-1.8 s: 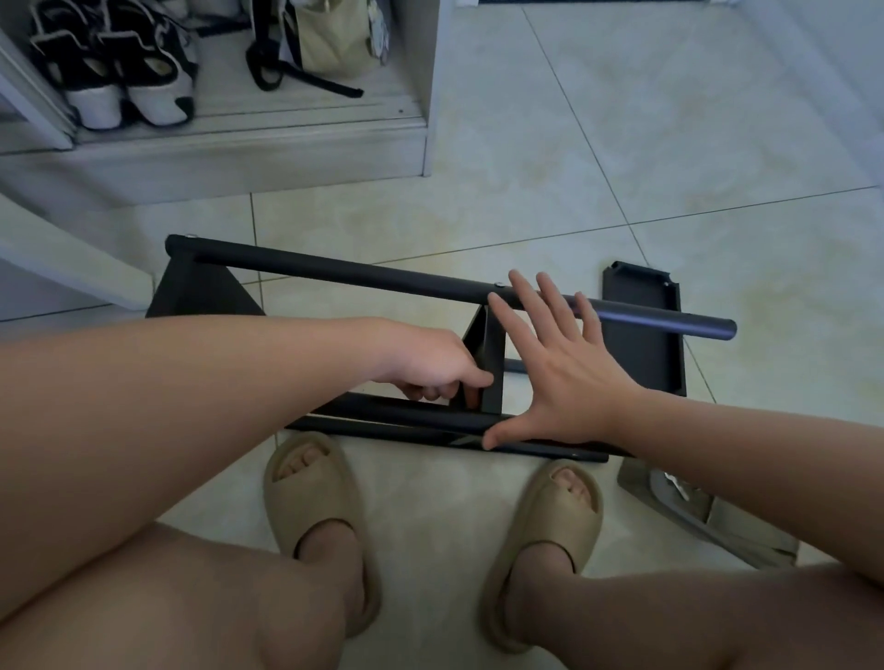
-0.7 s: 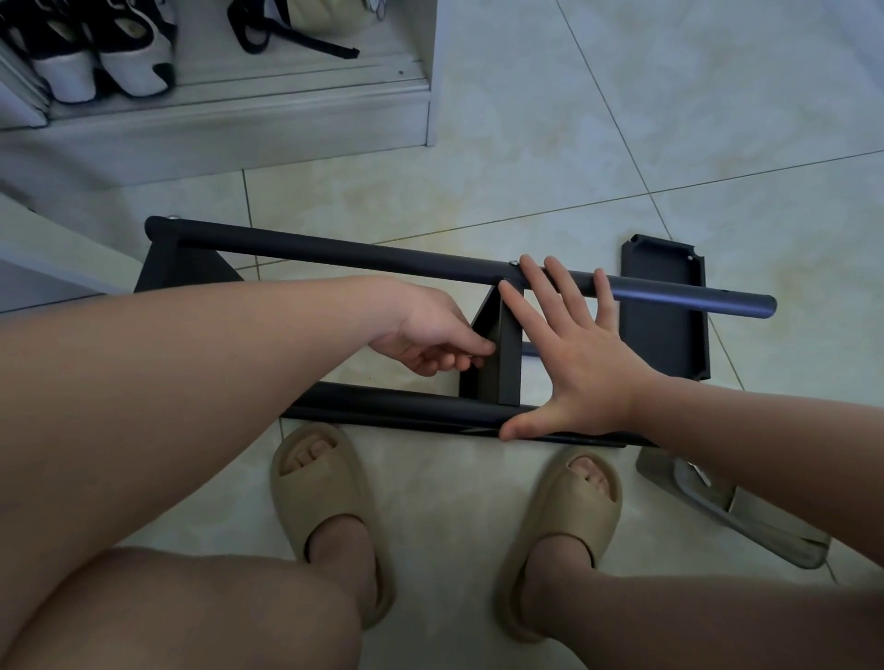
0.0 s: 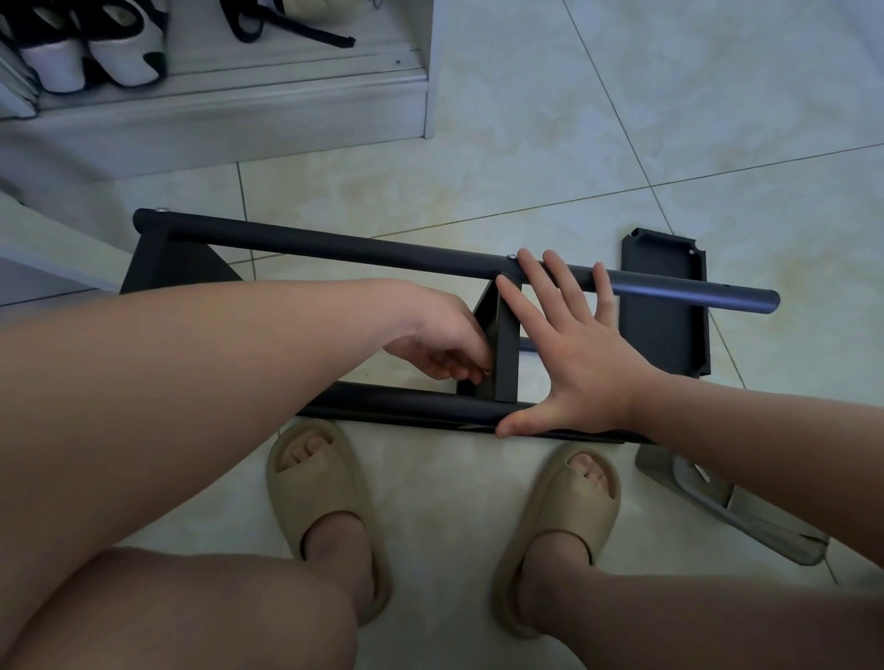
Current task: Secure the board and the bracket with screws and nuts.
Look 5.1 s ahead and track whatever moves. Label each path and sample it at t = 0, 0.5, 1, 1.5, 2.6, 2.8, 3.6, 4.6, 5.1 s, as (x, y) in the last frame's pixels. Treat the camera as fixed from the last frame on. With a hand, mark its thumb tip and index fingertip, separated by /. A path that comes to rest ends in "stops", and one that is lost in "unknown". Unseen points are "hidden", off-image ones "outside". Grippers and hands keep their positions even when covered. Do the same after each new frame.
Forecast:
left hand: (485, 369)/(490, 371) (484, 392)/(491, 390) (489, 392)/(492, 395) (490, 392)/(496, 397) (492, 392)/(495, 392) (485, 393)/(494, 392) stops

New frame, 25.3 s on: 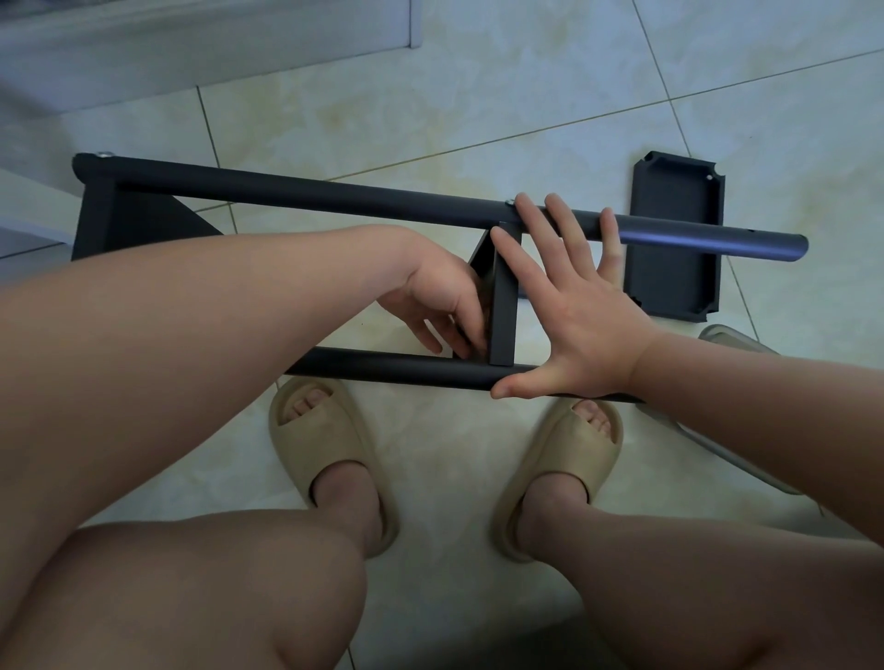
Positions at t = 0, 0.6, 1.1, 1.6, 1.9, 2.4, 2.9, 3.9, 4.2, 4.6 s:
black metal shelf rack frame: (499, 296) (498, 295) (496, 295) (496, 295) (498, 295) (497, 295) (497, 294) (498, 294) (481, 265) (465, 246)
left hand: (481, 351)/(499, 346) (482, 354)/(500, 353) (484, 358)/(497, 358) (486, 354)/(497, 359) (484, 357)/(498, 359) (487, 350)/(497, 353) (484, 355)/(500, 350) (481, 357)/(502, 355) (439, 316)/(452, 325) (440, 327)/(392, 313)
right hand: (481, 384)/(497, 229) (477, 381)/(496, 228) (478, 383)/(496, 230) (477, 381)/(496, 229) (477, 381)/(495, 229) (478, 381)/(497, 229) (477, 381)/(494, 228) (480, 383)/(494, 228) (475, 345)/(480, 192) (468, 303)/(482, 191)

